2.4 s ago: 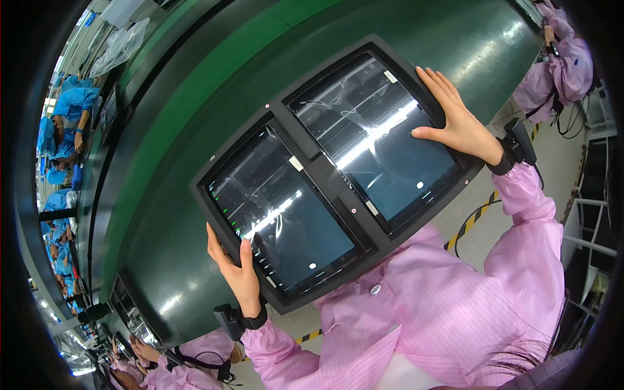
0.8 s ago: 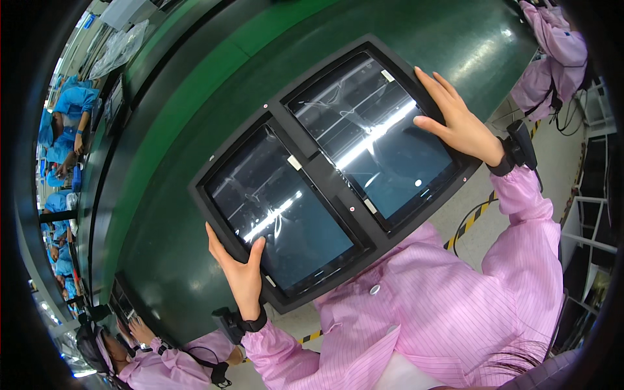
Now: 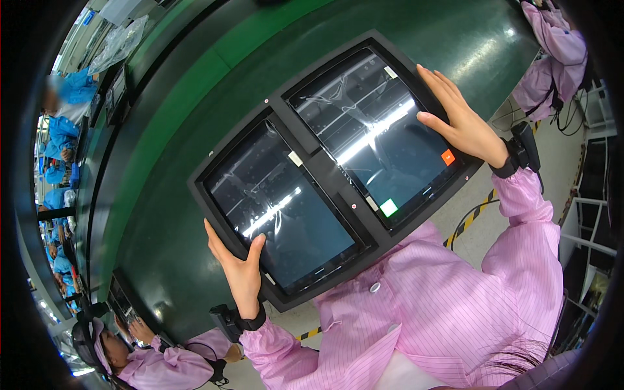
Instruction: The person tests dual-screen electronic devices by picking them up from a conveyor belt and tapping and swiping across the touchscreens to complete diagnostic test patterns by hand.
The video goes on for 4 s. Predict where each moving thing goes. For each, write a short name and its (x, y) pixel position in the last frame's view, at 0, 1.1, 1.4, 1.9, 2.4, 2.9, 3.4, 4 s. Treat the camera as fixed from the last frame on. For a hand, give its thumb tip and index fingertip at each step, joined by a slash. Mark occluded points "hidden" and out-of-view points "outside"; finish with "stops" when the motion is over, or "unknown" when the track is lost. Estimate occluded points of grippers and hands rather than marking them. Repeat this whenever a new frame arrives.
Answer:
black foam tray with two tablets: (329, 170) (327, 174) (324, 179) (324, 179) (326, 173) (334, 170) (349, 194) (193, 260)
left hand: (257, 236)/(207, 218) (279, 280)/(238, 251) (285, 278)/(236, 250) (272, 275)/(239, 252) (257, 273)/(233, 255) (303, 296)/(237, 264) (329, 287)/(283, 315) (210, 300)/(200, 317)

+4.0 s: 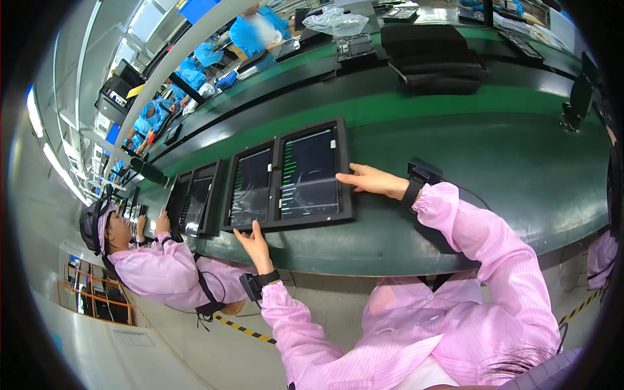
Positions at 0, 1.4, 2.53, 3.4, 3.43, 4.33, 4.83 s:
left hand: (253, 221)/(234, 227) (424, 184)/(422, 167) (431, 176)/(433, 168) (440, 174)/(442, 166) (438, 174)/(441, 167) stops
right hand: (336, 176)/(352, 172) (425, 147)/(417, 153) (431, 139)/(424, 144) stops

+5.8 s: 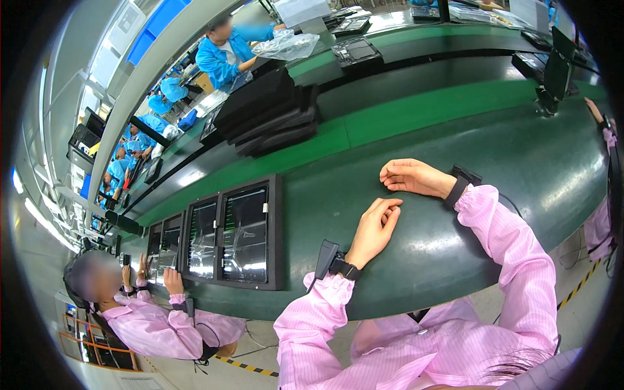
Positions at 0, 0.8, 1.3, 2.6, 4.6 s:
left hand: (397, 210)/(399, 202) outside/(494, 130) unknown

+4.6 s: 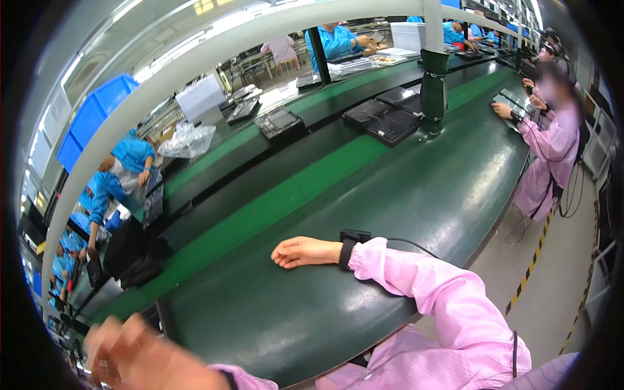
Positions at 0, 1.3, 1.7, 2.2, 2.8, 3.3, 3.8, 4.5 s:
black tray with two tablets: (395, 111) (399, 115) (393, 117) (391, 117) (366, 139) (328, 245) (330, 289) (327, 288)
right hand: (280, 247)/(273, 258) (347, 232)/(335, 229) (347, 236)/(333, 225) (350, 232)/(335, 228) (354, 236)/(339, 240) (427, 242)/(402, 245) (396, 222)/(388, 206) (396, 244)/(381, 240)

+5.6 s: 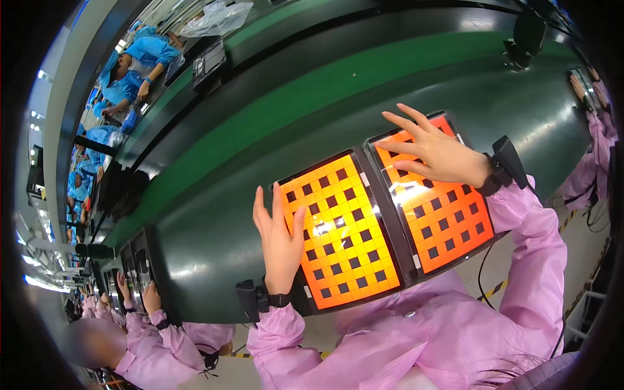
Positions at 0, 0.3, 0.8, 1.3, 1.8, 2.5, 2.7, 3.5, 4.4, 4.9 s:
left hand: (300, 211)/(276, 187) (317, 206)/(295, 180) (357, 190)/(344, 158) (374, 230)/(357, 195) (383, 305)/(380, 271) (334, 321)/(325, 300) (329, 320)/(319, 300) (312, 304)/(304, 279) (282, 222)/(277, 198) (310, 223)/(305, 199)
right hand: (397, 166)/(380, 143) (408, 160)/(397, 138) (450, 141)/(442, 124) (467, 176)/(458, 160) (487, 251)/(481, 235) (446, 279)/(439, 260) (445, 280)/(438, 261) (442, 293)/(430, 270) (398, 172)/(384, 148) (432, 176)/(421, 150)

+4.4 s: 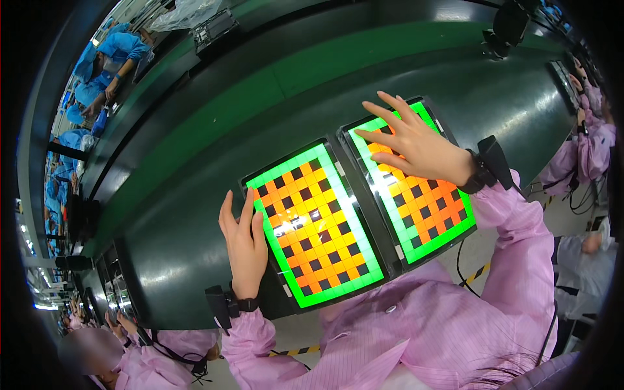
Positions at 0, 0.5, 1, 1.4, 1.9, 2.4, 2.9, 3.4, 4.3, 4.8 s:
left hand: (257, 216)/(251, 192) (286, 217)/(280, 192) (290, 241)/(276, 213) (342, 225)/(330, 192) (317, 260)/(297, 231) (314, 273)/(294, 246) (368, 269)/(365, 239) (332, 290)/(315, 268) (288, 222)/(275, 197) (312, 294)/(300, 261)
right hand: (376, 160)/(360, 136) (412, 164)/(400, 137) (400, 195)/(387, 166) (444, 167)/(443, 140) (421, 204)/(416, 173) (407, 237)/(398, 209) (454, 210)/(456, 180) (432, 249)/(426, 225) (398, 179)/(389, 150) (437, 221)/(424, 194)

